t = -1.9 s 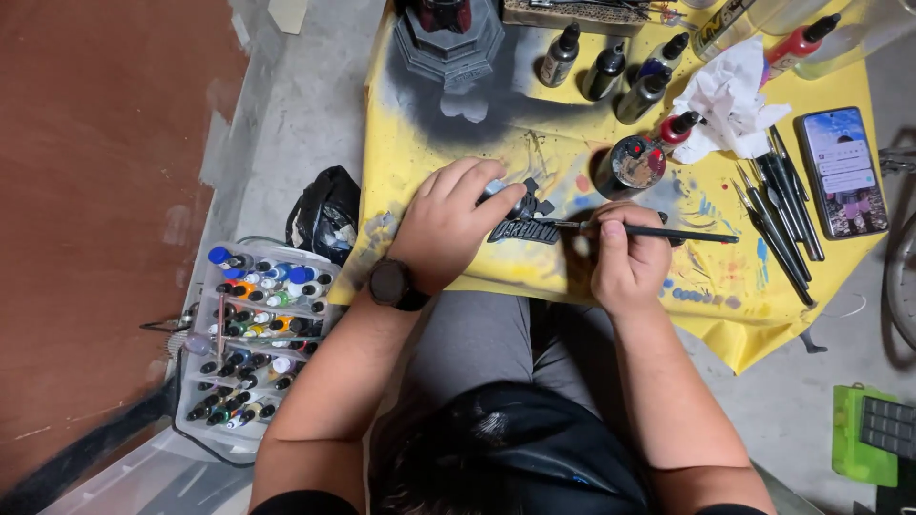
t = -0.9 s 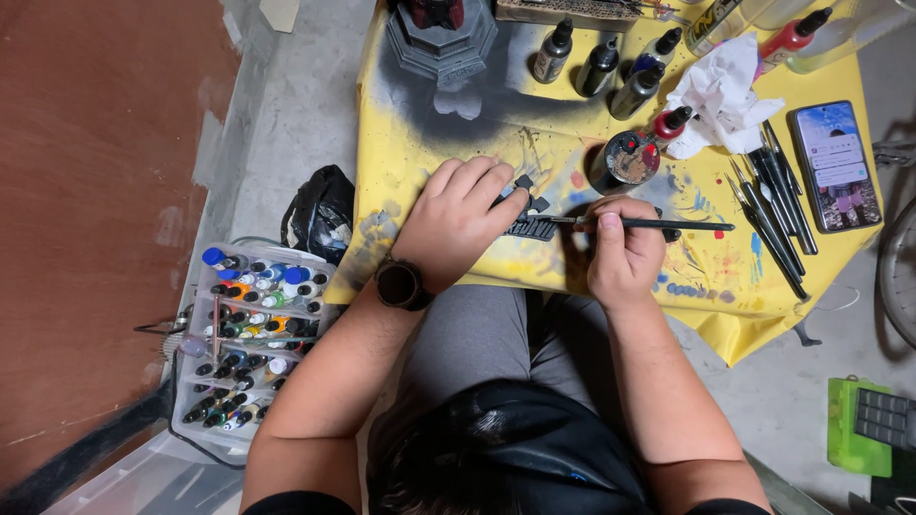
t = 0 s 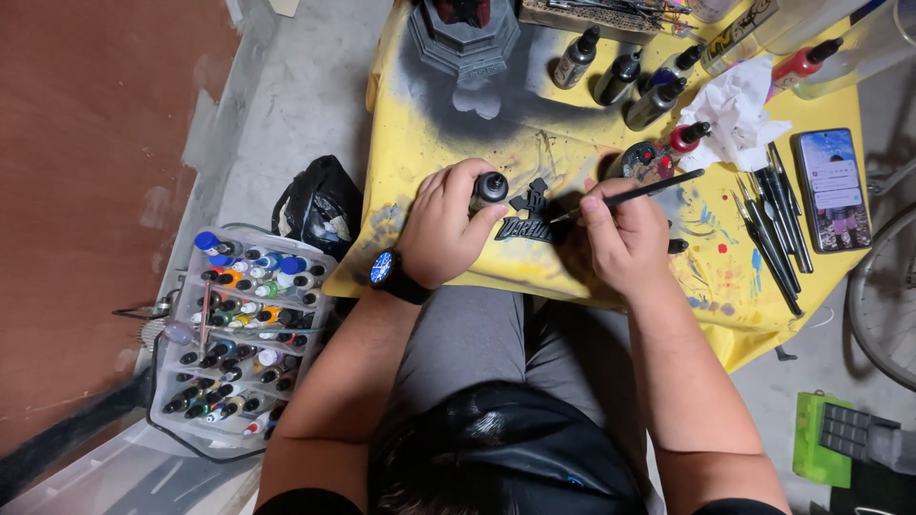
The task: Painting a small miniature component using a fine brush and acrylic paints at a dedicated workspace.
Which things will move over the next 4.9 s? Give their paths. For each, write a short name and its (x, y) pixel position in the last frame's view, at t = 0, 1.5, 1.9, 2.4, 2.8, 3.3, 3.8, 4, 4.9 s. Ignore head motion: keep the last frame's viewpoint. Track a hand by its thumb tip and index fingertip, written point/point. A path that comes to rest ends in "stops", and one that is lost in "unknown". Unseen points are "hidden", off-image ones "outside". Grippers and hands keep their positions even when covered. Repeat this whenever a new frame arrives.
black fine paintbrush: (627, 196) (597, 177) (604, 171) (599, 188) (589, 210) (658, 212) (627, 209) (650, 215) (648, 223)
paint dropper bottle with black top: (487, 192) (487, 191) (487, 192) (489, 193) (488, 194) (495, 197) (499, 200) (513, 204) hidden
left hand: (504, 207)/(490, 170) (507, 209)/(490, 171) (507, 210)/(491, 171) (508, 211)/(491, 172) (507, 212)/(492, 174) (506, 215)/(499, 177) (502, 210)/(504, 174) (504, 205)/(512, 181) (537, 187)/(543, 189)
right hand: (593, 193)/(587, 204) (562, 188)/(568, 198) (568, 183)/(572, 195) (555, 199)/(563, 202) (547, 216)/(557, 212) (620, 209)/(611, 212) (587, 202)/(588, 214) (616, 207)/(610, 214) (618, 211)/(609, 221)

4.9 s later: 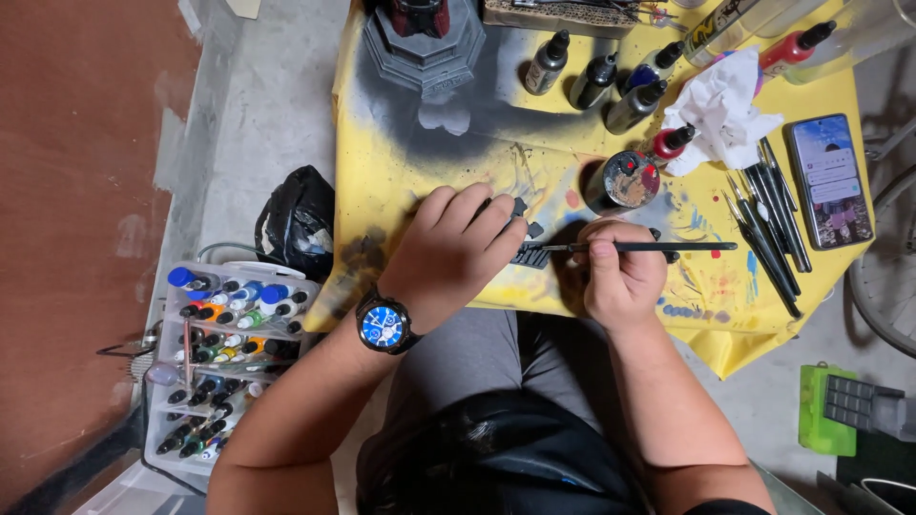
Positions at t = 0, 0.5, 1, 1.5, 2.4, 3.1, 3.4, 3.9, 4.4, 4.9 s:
black fine paintbrush: (633, 246) (631, 247) (621, 237) (593, 238) (601, 229) (615, 223) stops
left hand: (510, 218)/(516, 221) (514, 218)/(518, 221) (484, 235)/(475, 207) (484, 250)/(475, 210) (482, 256)/(473, 216) (482, 257)/(474, 216) (481, 257)/(473, 216) (481, 258)/(472, 217) (481, 258)/(473, 217) (482, 259)/(480, 221)
right hand: (600, 236)/(591, 244) (596, 236)/(589, 245) (580, 235)/(578, 247) (547, 241)/(550, 244) (561, 230)/(561, 237) (579, 226)/(572, 235) (568, 233)/(562, 240) (575, 226)/(568, 234) (573, 226)/(566, 232) (571, 221)/(565, 224)

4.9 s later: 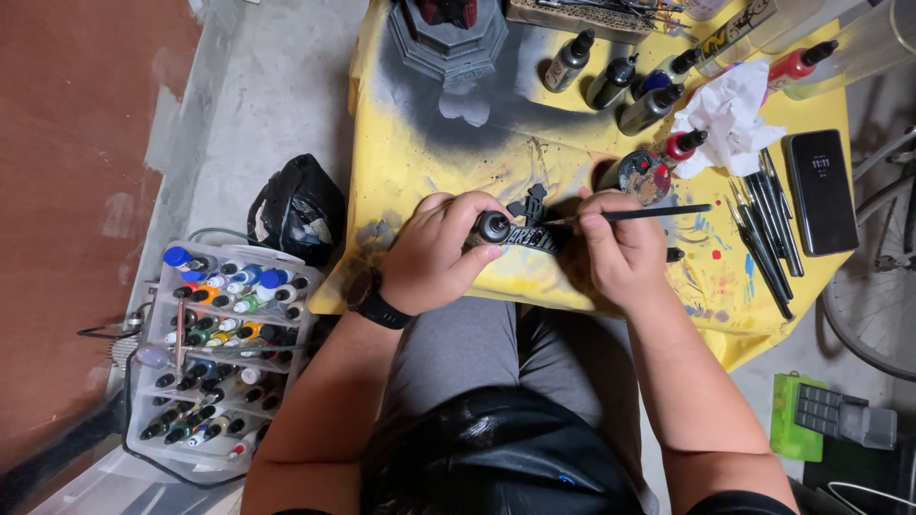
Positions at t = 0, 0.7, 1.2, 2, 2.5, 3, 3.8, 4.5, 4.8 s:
black fine paintbrush: (624, 216) (619, 218) (621, 225) (656, 237) (635, 247) (639, 244) (652, 241) (649, 244) (643, 243)
black miniature nameplate with cross: (530, 227) (529, 227) (528, 225) (534, 224) (533, 225) (533, 226) (557, 229) stops
left hand: (500, 246)/(501, 208) (499, 247)/(499, 207) (502, 247)/(502, 207) (503, 242)/(496, 202) (500, 241)/(495, 202) (502, 242)/(496, 202) (541, 210)/(541, 208) (547, 207)/(545, 211) (541, 210)/(543, 201)
right hand: (588, 213)/(581, 217) (582, 217)/(576, 220) (582, 220)/(578, 224) (625, 225)/(614, 227) (594, 236)/(592, 235) (601, 233)/(596, 231) (619, 232)/(614, 235) (616, 234)/(614, 237) (609, 238)/(608, 239)

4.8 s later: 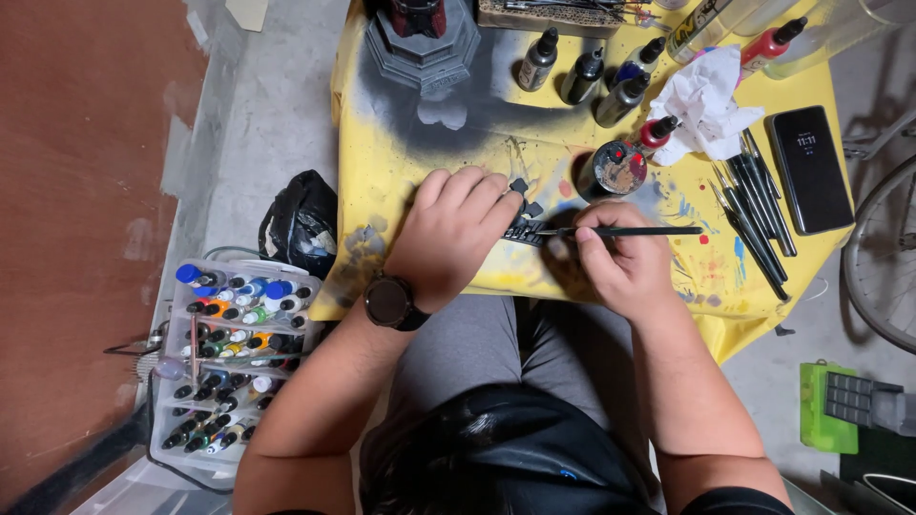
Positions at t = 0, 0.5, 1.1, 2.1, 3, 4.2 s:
black fine paintbrush: (618, 232) (597, 239) (599, 236) (606, 220) (602, 231) (606, 243)
paint dropper bottle with black top: hidden (471, 209) (467, 214) (470, 226) stops
left hand: (510, 204)/(513, 197) (481, 223)/(474, 187) (476, 227)/(473, 197) (474, 229)/(477, 205) stops
right hand: (585, 228)/(585, 230) (560, 235)/(561, 237) (565, 231)/(566, 235) (572, 221)/(572, 222) (568, 224)/(571, 228) (568, 238)/(566, 245)

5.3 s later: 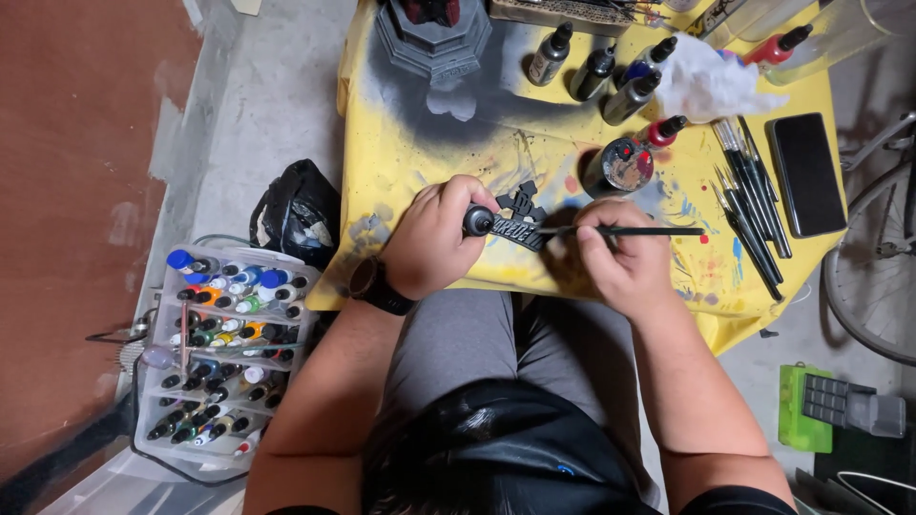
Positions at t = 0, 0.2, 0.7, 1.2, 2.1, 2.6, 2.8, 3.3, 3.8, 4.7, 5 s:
black fine paintbrush: (618, 230) (624, 227) (609, 231) (603, 225) (654, 252) (642, 241) (638, 238) (634, 238) (636, 239) (619, 227) (612, 215)
paint dropper bottle with black top: (477, 220) (478, 221) (477, 221) (479, 221) (470, 197) (511, 210) (523, 212) hidden hidden (480, 206) (476, 208)
left hand: (478, 218)/(486, 204) (479, 220)/(485, 204) (480, 216)/(488, 203) (481, 218)/(487, 203) (489, 212)/(478, 175) (511, 227)/(516, 194) (518, 224)/(524, 198) (534, 207)/(540, 202) (539, 207)/(544, 203) (489, 221)/(480, 183) (490, 224)/(484, 183)
right hand: (584, 225)/(584, 229) (593, 219)/(589, 222) (573, 225)/(574, 230) (567, 223)/(568, 229) (632, 244)/(634, 237) (623, 229)/(617, 232) (619, 227)/(612, 231) (617, 227)/(608, 233) (616, 229)/(607, 235) (590, 221)/(586, 222) (584, 216)/(581, 217)

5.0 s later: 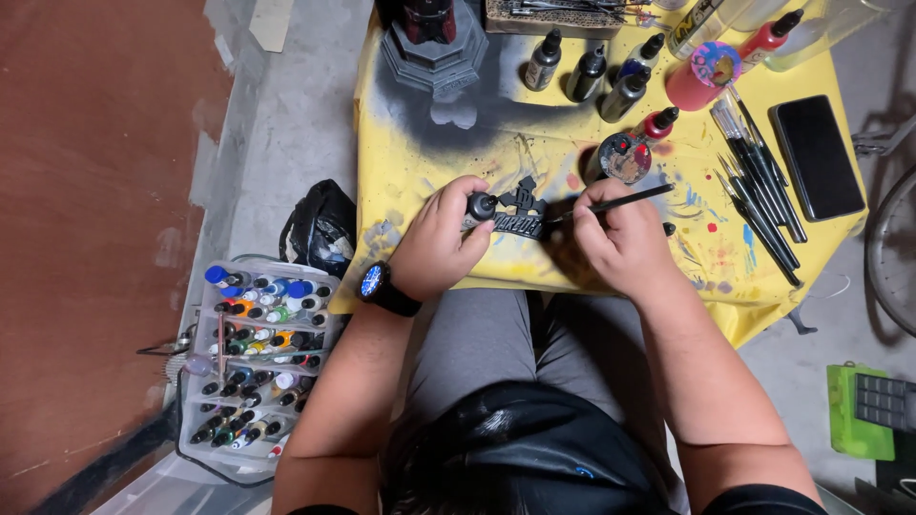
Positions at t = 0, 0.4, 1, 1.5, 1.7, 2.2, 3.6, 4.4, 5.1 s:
black fine paintbrush: (610, 205) (618, 197) (624, 202) (629, 212) (626, 210) (623, 222) (616, 221) (615, 214) (613, 223)
paint dropper bottle with black top: (478, 207) (478, 215) (484, 223) (483, 223) (482, 224) (483, 224) (482, 224) (482, 226) (486, 235)
left hand: (492, 222)/(484, 183) (495, 230)/(484, 201) (490, 222)/(485, 209) (488, 219)/(485, 209) (486, 215)/(486, 209) (487, 215)/(487, 210) (488, 215)/(486, 209) (485, 211)/(488, 211) (478, 207)/(493, 221)
right hand: (582, 208)/(580, 209) (591, 202)/(586, 208) (595, 209)/(586, 212) (600, 210)/(595, 207) (600, 208)/(595, 205) (591, 222)/(586, 222) (583, 221)/(579, 221) stops

